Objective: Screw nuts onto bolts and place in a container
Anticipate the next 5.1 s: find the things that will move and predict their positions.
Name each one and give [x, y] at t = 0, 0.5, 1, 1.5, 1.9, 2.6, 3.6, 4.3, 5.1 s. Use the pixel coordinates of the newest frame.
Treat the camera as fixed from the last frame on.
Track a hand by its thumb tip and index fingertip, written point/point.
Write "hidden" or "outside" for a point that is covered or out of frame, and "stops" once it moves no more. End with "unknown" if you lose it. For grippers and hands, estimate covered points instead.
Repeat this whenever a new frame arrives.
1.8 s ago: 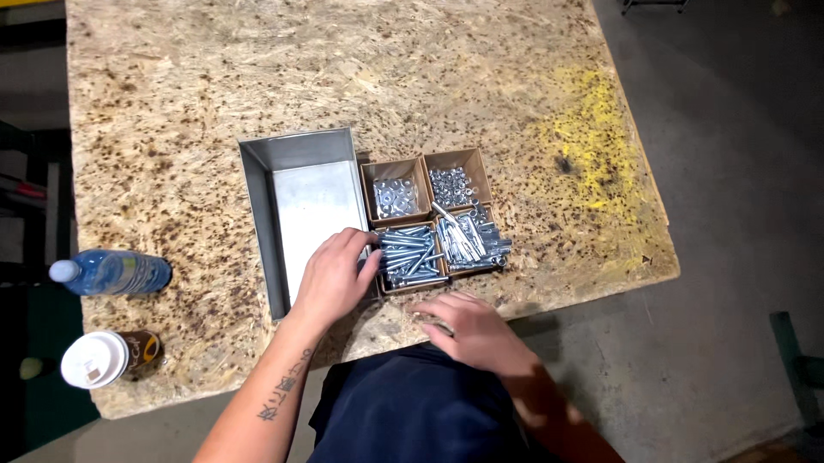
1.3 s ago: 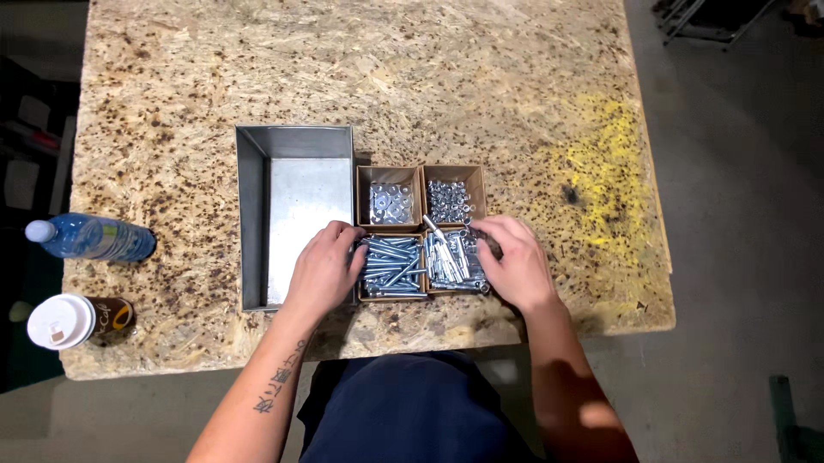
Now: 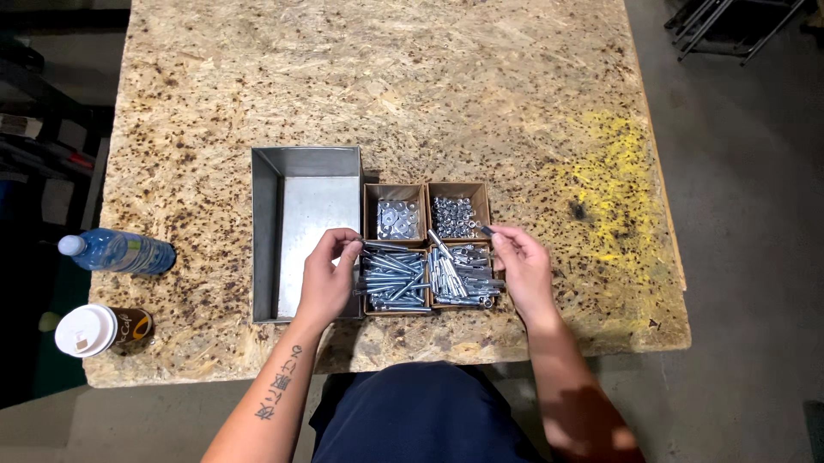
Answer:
long steel bolt: [382, 246] [381, 239] [384, 238] [406, 243] [409, 254] [449, 254] [486, 259] [462, 269] [503, 255]
metal anchor sleeve: [487, 230] [570, 248] [537, 250] [456, 252] [448, 263] [452, 240] [479, 262] [457, 269] hidden
left hand: [358, 244]/[359, 239] [353, 239]/[355, 231] [353, 236]/[354, 230] [375, 240]/[374, 231] [383, 251]/[382, 241] [442, 282]/[435, 276] [448, 273]/[444, 259] [436, 268]/[428, 244] [385, 215]/[385, 217]
right hand: [500, 238]/[492, 229] [574, 251]/[569, 251] [530, 255]/[531, 249] [442, 255]/[435, 242] [434, 267]/[428, 252] [446, 257]/[429, 256] [453, 262]/[448, 263] [463, 272]/[457, 269] [511, 254]/[499, 246]

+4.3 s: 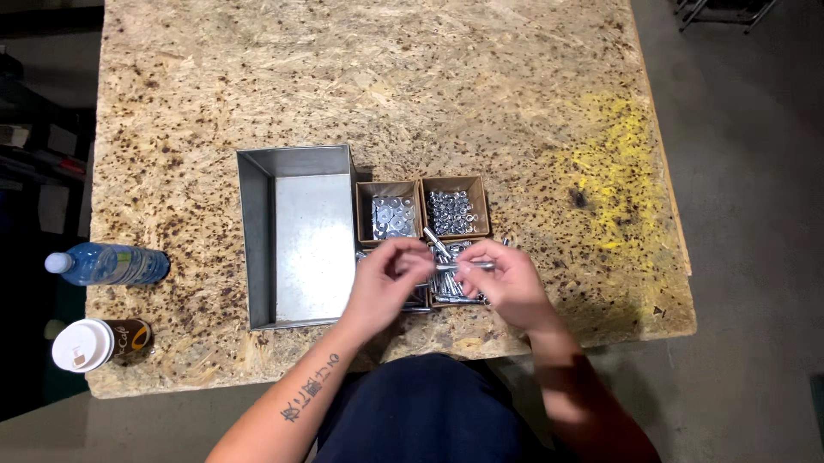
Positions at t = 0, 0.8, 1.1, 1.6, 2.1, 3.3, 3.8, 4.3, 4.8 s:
long steel bolt: [458, 266] [501, 249] [499, 244] [460, 237] [452, 248] [478, 266] [481, 260] [443, 264] [414, 258]
metal anchor sleeve: [453, 266] hidden hidden hidden hidden [478, 266] [481, 259] [443, 264] [415, 257]
flat steel washer: hidden hidden hidden [445, 233] [442, 243] [471, 244] [478, 238] [449, 260] [421, 243]
left hand: [431, 266]/[423, 241] [380, 209]/[381, 211] [391, 207]/[392, 209] [440, 236]/[440, 228] [438, 254]/[443, 242] [419, 276]/[427, 266] [463, 285]/[467, 268] [437, 275]/[434, 255] [410, 271]/[411, 258]
right hand: [460, 269]/[453, 266] [509, 247]/[497, 239] [505, 245]/[493, 237] [474, 246]/[463, 234] [464, 252]/[455, 241] [486, 264]/[464, 265] [487, 268]/[464, 258] [444, 266]/[423, 253] [416, 266]/[398, 248]

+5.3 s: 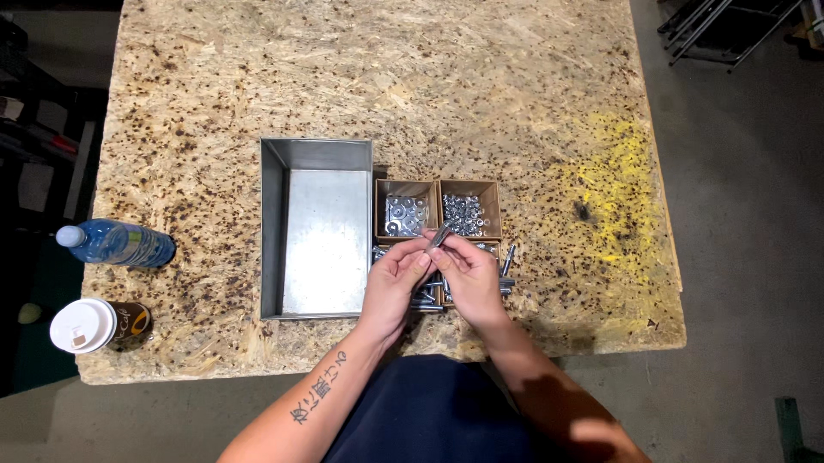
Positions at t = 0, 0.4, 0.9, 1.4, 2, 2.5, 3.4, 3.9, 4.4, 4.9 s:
long steel bolt: [435, 242] [433, 245] [434, 251] [427, 252] [431, 257] [423, 250] [376, 238] [420, 249] [423, 260] [424, 259]
metal anchor sleeve: [438, 238] [436, 242] [438, 250] [427, 252] [432, 256] [423, 250] [376, 238] [419, 249] [421, 260] [426, 257]
flat steel washer: [454, 242] [458, 243] [462, 245] [468, 244] [452, 246] [441, 241] [391, 228] [444, 244] [446, 255] [446, 250]
left hand: [427, 254]/[429, 239] [421, 252]/[424, 237] [423, 257]/[429, 243] [408, 264]/[413, 250] [412, 268]/[423, 255] [403, 262]/[413, 248] [353, 251]/[362, 237] [392, 254]/[403, 243] [395, 264]/[407, 255] [401, 264]/[415, 259]
right hand: [431, 250]/[426, 234] [452, 237]/[446, 226] [463, 241]/[453, 234] [475, 245]/[471, 230] [457, 258]/[453, 246] [467, 253]/[468, 224] [460, 225]/[464, 217] [456, 250]/[452, 236] [462, 261]/[453, 250] [455, 261]/[457, 262]

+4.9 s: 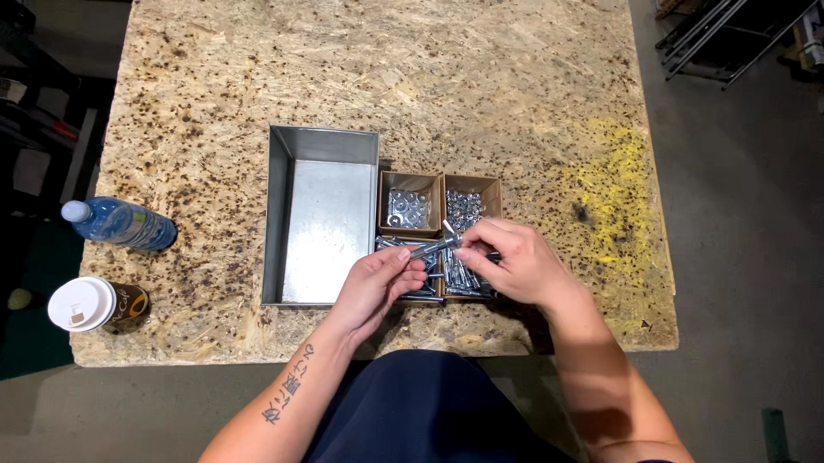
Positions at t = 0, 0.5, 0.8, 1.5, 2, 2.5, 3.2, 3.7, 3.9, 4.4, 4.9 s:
flat steel washer: [451, 242] [454, 244] [453, 254] [455, 254] [460, 255] [458, 254] [461, 250] stops

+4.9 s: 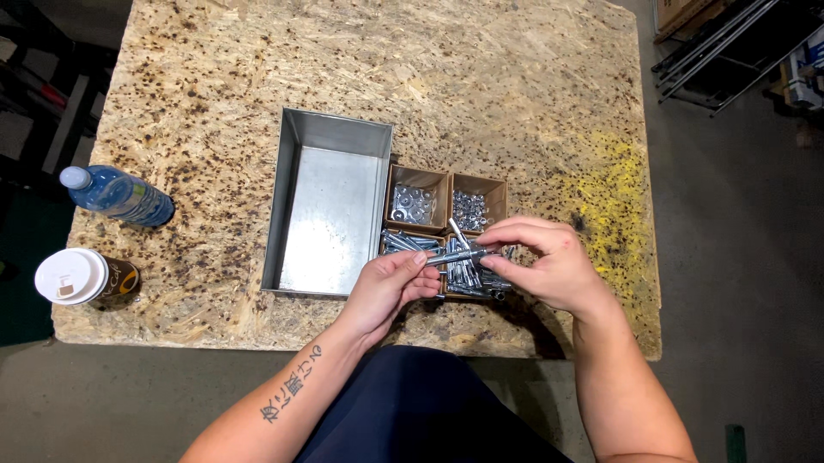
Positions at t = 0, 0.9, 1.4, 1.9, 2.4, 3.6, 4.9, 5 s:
long steel bolt: [449, 257] [450, 257] [450, 258] [463, 254] [462, 251] [467, 266] [458, 257] [459, 254]
metal anchor sleeve: [449, 257] [450, 257] [450, 258] [463, 254] [461, 252] [465, 266] [457, 257] [458, 256]
steel hex nut: [483, 252] [481, 253] [484, 255] [492, 240] [489, 242] [500, 263] [486, 248] [486, 245]
left hand: [421, 255]/[436, 257] [422, 254]/[436, 257] [424, 258]/[439, 257] [442, 266]/[460, 254] [442, 262]/[456, 246] [444, 270]/[461, 259] [436, 262]/[453, 253] [436, 261]/[452, 252]
right hand: [484, 258]/[476, 241] [485, 255]/[474, 246] [483, 263]/[475, 248] [493, 244]/[488, 231] [481, 252]/[482, 231] [488, 275]/[486, 246] [558, 272]/[507, 244] [567, 255]/[525, 243]

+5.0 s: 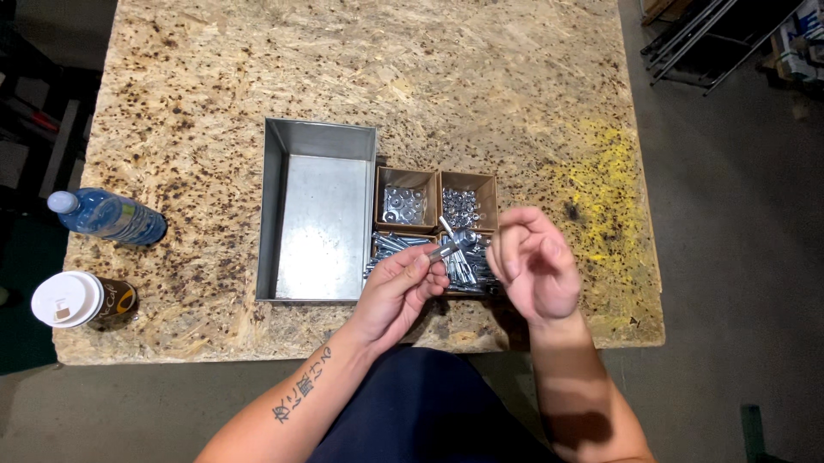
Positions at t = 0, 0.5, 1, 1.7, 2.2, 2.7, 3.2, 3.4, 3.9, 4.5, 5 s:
long steel bolt: [445, 251] [442, 248] [453, 253] [453, 256] [458, 263] [460, 260] [350, 214] [318, 246] [331, 243] [305, 271] [305, 271]
metal anchor sleeve: [444, 252] [441, 249] [451, 255] [453, 256] [458, 263] [460, 260] [351, 212] [319, 246] [331, 243] [307, 276] hidden
metal anchor sleeve: hidden hidden hidden hidden hidden hidden [504, 252] [504, 252] [504, 252] [507, 241] [539, 228]
flat steel washer: [463, 242] [459, 237] [470, 246] [479, 247] [440, 232] [403, 218] [367, 204] [328, 250] hidden hidden hidden
steel hex nut: [471, 239] [465, 233] [480, 243] [485, 244] [440, 227] [402, 213] [371, 201] [334, 253] hidden hidden hidden
left hand: [423, 259]/[439, 249] [420, 259]/[435, 248] [426, 261]/[443, 252] [426, 262]/[444, 256] [433, 271]/[445, 266] [435, 269]/[445, 262] [339, 227]/[338, 218] [314, 250]/[313, 245] [325, 253]/[324, 246] [390, 241]/[388, 232] [387, 231]/[385, 224]
right hand: [548, 244]/[506, 235] [529, 248]/[501, 260] [483, 250]/[476, 222] [483, 245]/[488, 239] [484, 238]/[506, 262] [485, 242]/[500, 260] [516, 234]/[519, 245] [507, 260]/[512, 259] [520, 258]/[523, 253] [499, 256]/[504, 258] [537, 235]/[537, 228]

